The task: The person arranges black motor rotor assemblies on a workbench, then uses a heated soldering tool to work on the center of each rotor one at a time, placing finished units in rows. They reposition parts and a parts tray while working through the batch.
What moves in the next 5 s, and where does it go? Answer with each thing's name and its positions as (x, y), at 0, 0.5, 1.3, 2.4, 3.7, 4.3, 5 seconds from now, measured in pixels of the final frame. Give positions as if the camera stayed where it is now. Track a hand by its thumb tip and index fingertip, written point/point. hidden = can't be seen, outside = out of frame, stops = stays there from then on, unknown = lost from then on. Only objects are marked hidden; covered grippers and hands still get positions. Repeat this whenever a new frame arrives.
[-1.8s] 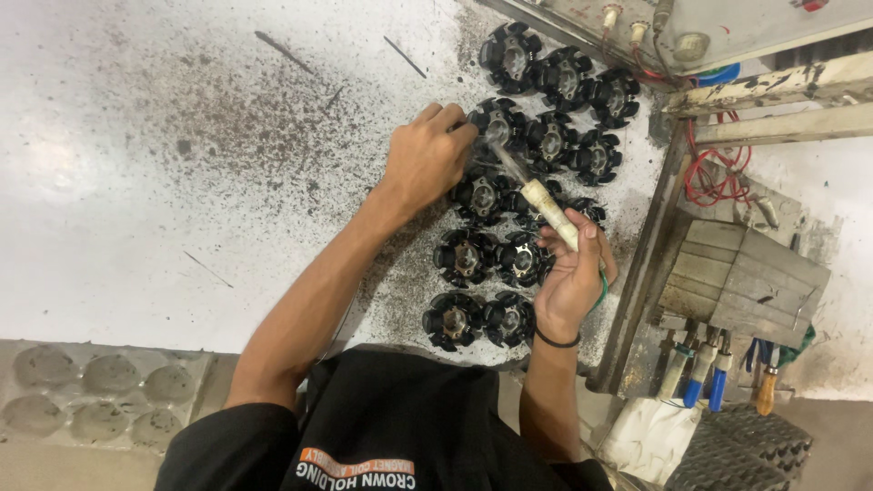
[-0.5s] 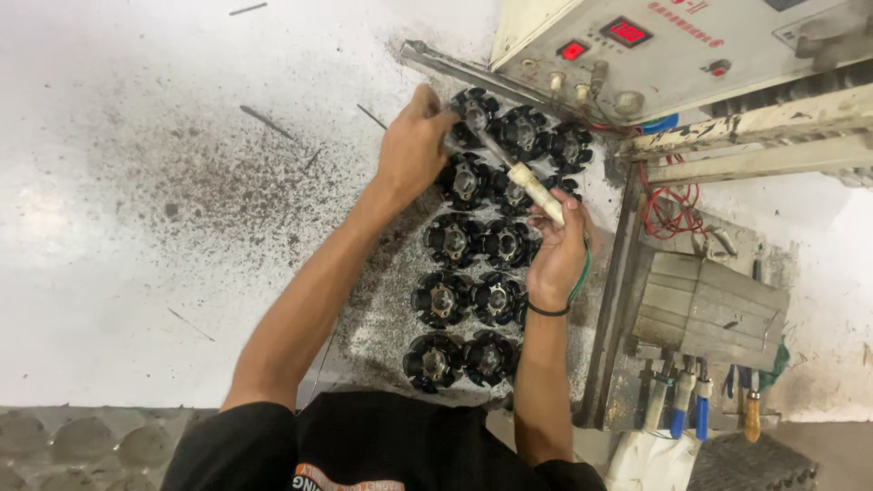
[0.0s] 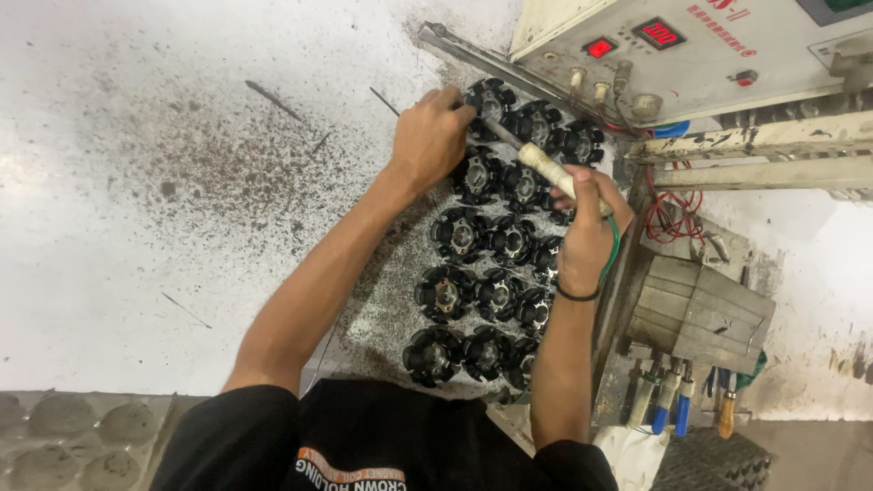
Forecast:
cream-handled soldering iron with green cord: (544, 165) (561, 140) (616, 446) (629, 399) stops
blue-handled soldering iron with yellow cord: (683, 401) (683, 401) (683, 401) (683, 401) (545, 415) (534, 397) (513, 430)
thin solder wire: hidden hidden (363, 106) (357, 107) hidden hidden (417, 376)
left hand: (457, 119)/(465, 118) (468, 117)/(471, 108) (418, 115)/(416, 115) (378, 134)/(374, 137) (448, 384)/(452, 387) (499, 419)/(501, 422) (408, 386)/(418, 376)
right hand: (585, 174)/(567, 170) (612, 129)/(590, 136) outside/(615, 459) (634, 425)/(648, 432) (527, 432)/(547, 415) (559, 443)/(522, 366) (491, 429)/(485, 407)

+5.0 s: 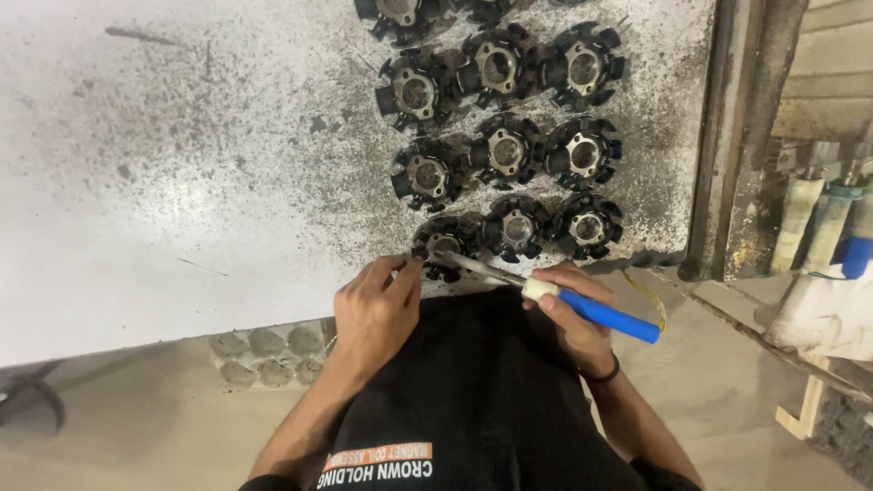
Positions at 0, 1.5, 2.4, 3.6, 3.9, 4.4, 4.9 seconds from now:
blue-handled soldering iron with yellow cord: (567, 297) (559, 305) (564, 299) (571, 246) (543, 248) (546, 230) (543, 237)
thin solder wire: (420, 263) (420, 268) (415, 271) (407, 203) (405, 185) stops
left hand: (414, 275)/(417, 263) (419, 278)/(424, 261) (421, 279)/(424, 266) (366, 246)/(370, 238) (395, 196)/(400, 180) (396, 205)/(401, 188) (392, 198)/(401, 185)
right hand: (545, 301)/(536, 276) (547, 320)/(535, 298) (547, 304)/(534, 283) (563, 244)/(536, 212) (521, 241)/(512, 219) (524, 230)/(511, 210) (522, 234)/(509, 213)

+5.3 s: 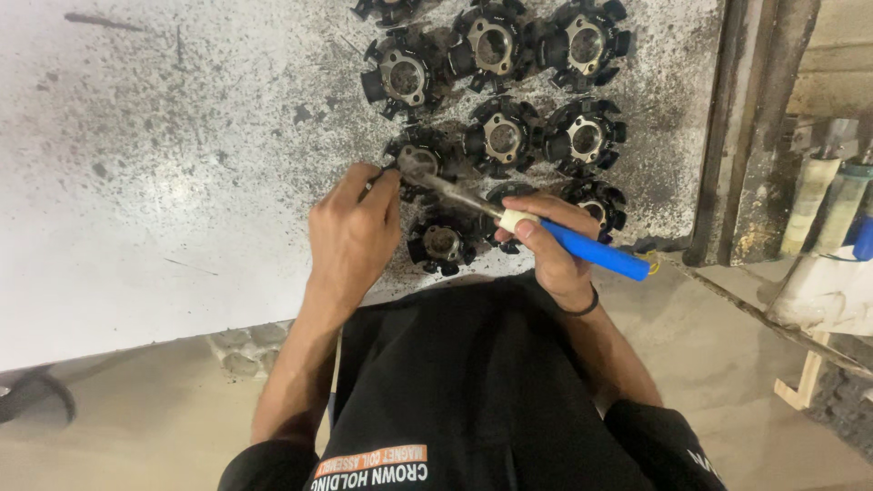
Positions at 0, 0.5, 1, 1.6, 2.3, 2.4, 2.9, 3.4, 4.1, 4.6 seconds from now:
blue-handled soldering iron with yellow cord: (543, 228) (545, 227) (559, 176) (531, 155) (531, 153) (532, 151) (534, 153) (530, 153) (630, 130) (510, 36)
thin solder wire: (394, 168) (396, 172) (386, 135) (373, 84) (381, 82) (378, 80) (381, 79) (380, 80) (308, 304) hidden
left hand: (391, 187)/(394, 173) (390, 186)/(394, 176) (330, 203)/(327, 192) (355, 102)/(362, 90) (359, 101)/(376, 81) (363, 97)/(376, 80) (370, 90)/(375, 82) (368, 94)/(375, 81) (351, 104)/(363, 110) outside
right hand: (522, 226)/(508, 203) (521, 226)/(508, 203) (537, 169)/(522, 146) (508, 147)/(499, 122) (510, 142)/(498, 119) (511, 142)/(498, 121) (517, 143)/(505, 119) (511, 144)/(500, 120) (608, 127)/(592, 90) (487, 28)/(479, 1)

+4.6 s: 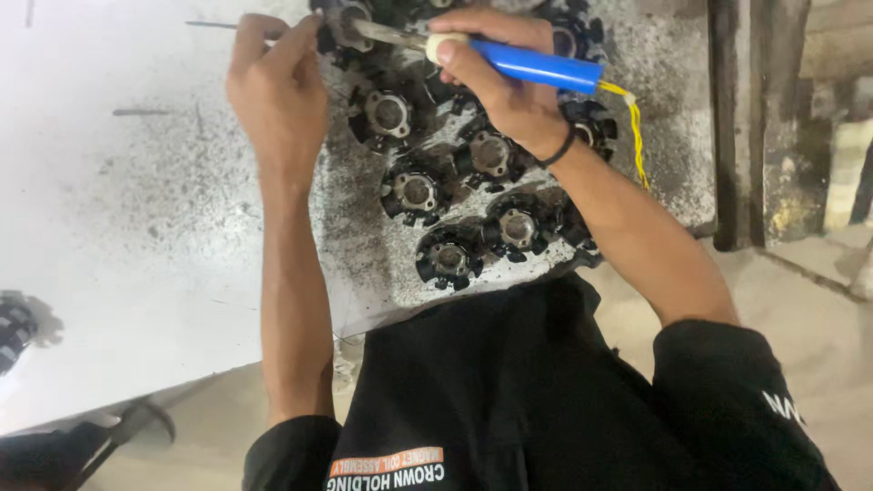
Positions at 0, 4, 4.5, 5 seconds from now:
blue-handled soldering iron with yellow cord: (477, 55) outside outside outside
left hand: (307, 45)/(313, 22) outside outside unknown
right hand: (453, 52)/(443, 28) outside outside outside

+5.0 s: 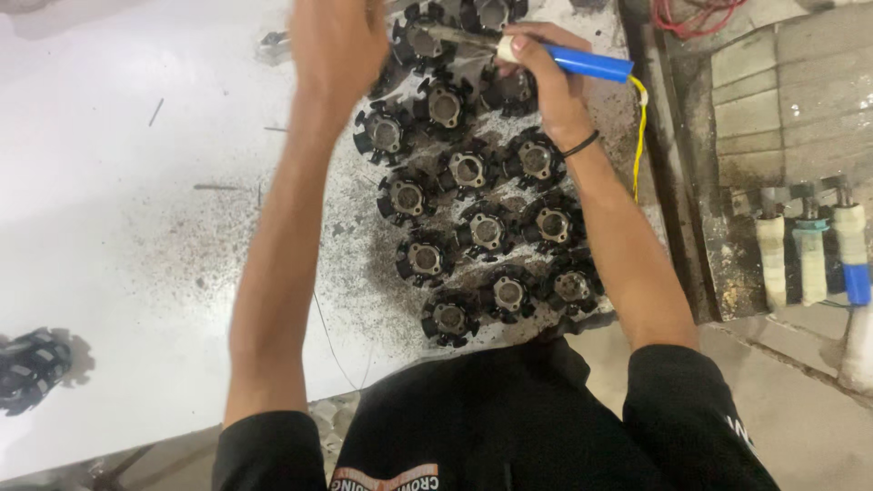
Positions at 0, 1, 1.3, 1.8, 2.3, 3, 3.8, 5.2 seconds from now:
blue-handled soldering iron with yellow cord: (540, 53) (526, 66) (528, 66) (526, 66) (525, 66) (537, 150) stops
thin solder wire: (334, 338) (343, 335) (342, 334) (342, 332) (345, 330) (346, 345) (346, 351) (418, 140)
right hand: (517, 43)/(504, 34) (506, 59)/(494, 48) (507, 57)/(495, 49) (508, 57)/(496, 48) (506, 60)/(494, 50) (515, 143)/(511, 128) (512, 144)/(506, 131) (518, 139)/(510, 124)

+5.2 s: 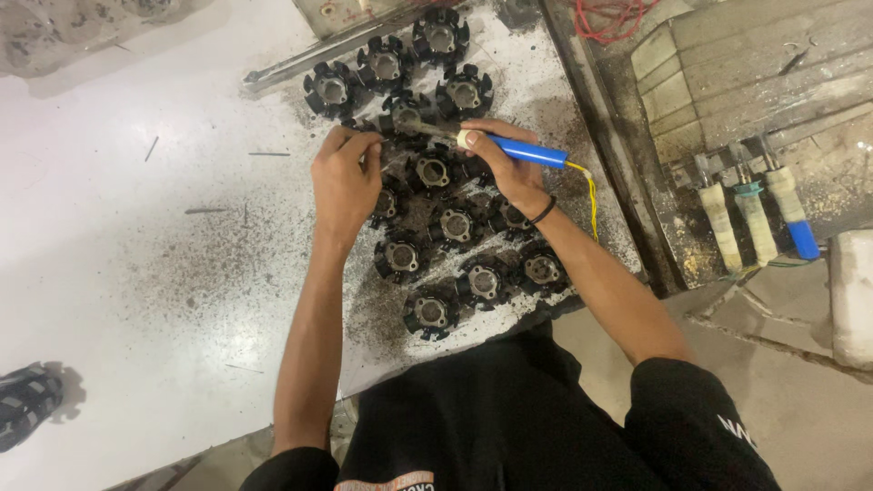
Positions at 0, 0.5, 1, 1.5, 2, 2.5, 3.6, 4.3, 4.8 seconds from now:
blue-handled soldering iron with yellow cord: (491, 143) (490, 146) (488, 148) (527, 163) (525, 204) (528, 194) (530, 192) (554, 269) (550, 263)
thin solder wire: (382, 140) (386, 121) (389, 120) (405, 149) (422, 179) (421, 180) (420, 178) (444, 228) (445, 229)
left hand: (372, 141)/(376, 135) (377, 124)/(381, 117) (381, 123)/(386, 117) (379, 144)/(380, 137) (411, 186)/(414, 180) (415, 188)/(415, 181) (415, 186)/(416, 178) (434, 239)/(438, 228) (432, 244)/(440, 231)
right hand: (473, 134)/(466, 124) (470, 142)/(464, 126) (466, 146)/(462, 130) (505, 159)/(495, 142) (507, 197)/(498, 185) (511, 189)/(501, 179) (514, 187)/(502, 178) (538, 266)/(528, 250) (537, 255)/(525, 245)

